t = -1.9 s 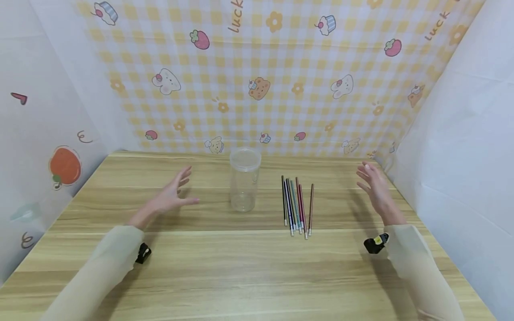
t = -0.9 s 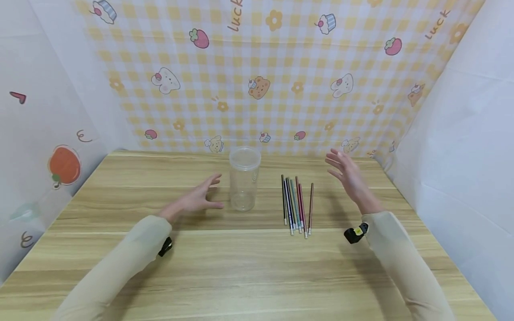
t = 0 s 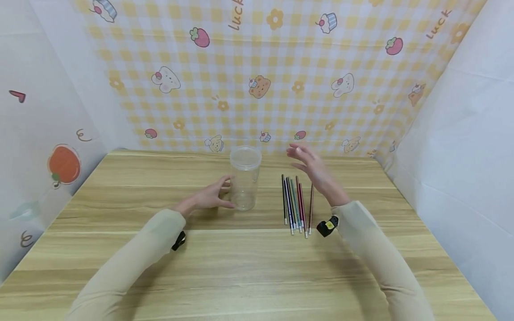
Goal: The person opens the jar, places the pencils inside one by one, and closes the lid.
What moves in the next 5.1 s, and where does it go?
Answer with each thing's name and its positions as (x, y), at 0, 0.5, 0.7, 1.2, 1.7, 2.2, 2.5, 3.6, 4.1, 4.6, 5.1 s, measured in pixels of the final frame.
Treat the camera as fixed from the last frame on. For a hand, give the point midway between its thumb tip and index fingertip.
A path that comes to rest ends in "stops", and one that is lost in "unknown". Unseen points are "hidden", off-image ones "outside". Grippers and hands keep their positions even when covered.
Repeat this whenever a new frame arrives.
left hand: (231, 191) (236, 190) (238, 189) stops
right hand: (291, 146) (261, 149) (254, 149) (238, 154) (238, 156) (238, 159) (236, 158) (237, 155) (235, 157) stops

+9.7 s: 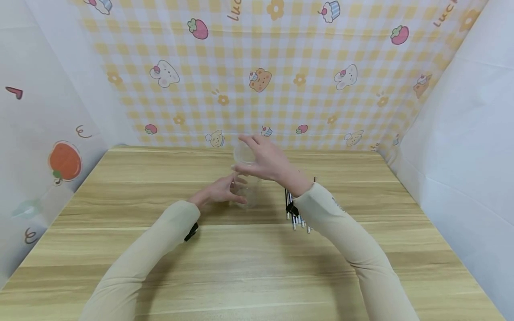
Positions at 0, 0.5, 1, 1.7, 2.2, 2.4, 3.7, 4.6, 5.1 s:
clear plastic jar lid: (249, 152) (249, 151) (272, 122) (331, 141) (338, 165) (340, 172) (334, 183) stops
right hand: (232, 151) (232, 152) (263, 115) (336, 126) (340, 153) (340, 162) (346, 173) (316, 183) (309, 188)

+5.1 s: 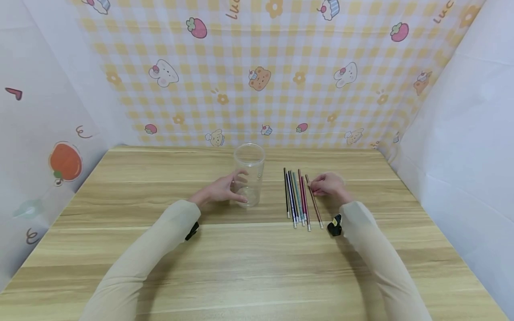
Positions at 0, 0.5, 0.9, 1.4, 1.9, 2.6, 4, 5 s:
reddish-brown pencil: (314, 201) (316, 201) (318, 191) (317, 154) (312, 128) (273, 138) (249, 175) (249, 175)
right hand: (309, 186) (308, 189) (312, 174) (321, 140) (322, 115) (279, 128) (282, 144) (304, 176)

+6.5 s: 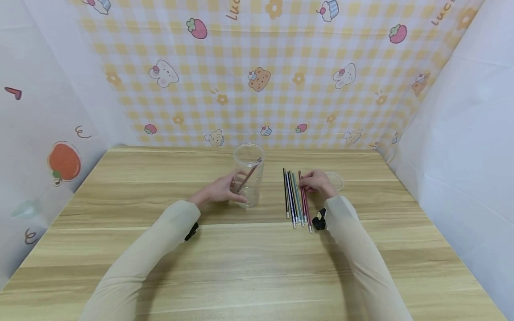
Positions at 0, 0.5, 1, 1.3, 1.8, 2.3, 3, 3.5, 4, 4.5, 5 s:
crimson pencil: (308, 204) (307, 204) (309, 203) (311, 201) (310, 197) (306, 180) (306, 149) (308, 126) (286, 131) (265, 149) (258, 158)
right hand: (298, 184) (301, 182) (305, 179) (308, 176) (309, 169) (310, 153) (320, 128) (332, 107) (306, 113) (276, 131) (265, 141)

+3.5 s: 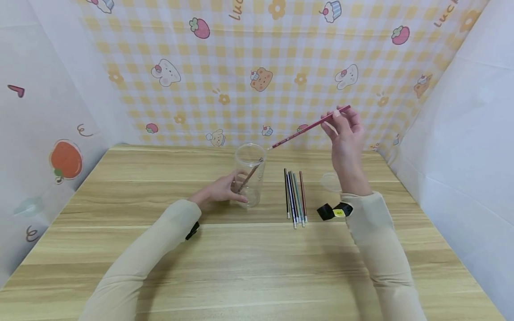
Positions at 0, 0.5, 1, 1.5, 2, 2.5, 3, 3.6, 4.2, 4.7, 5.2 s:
crimson pencil: (310, 127) (288, 132) (266, 149) (260, 158) (248, 177) stops
right hand: (334, 108) (308, 114) (278, 131) (266, 141) (265, 144) (281, 142) (296, 158) (303, 175) (300, 180) (299, 182) (305, 176)

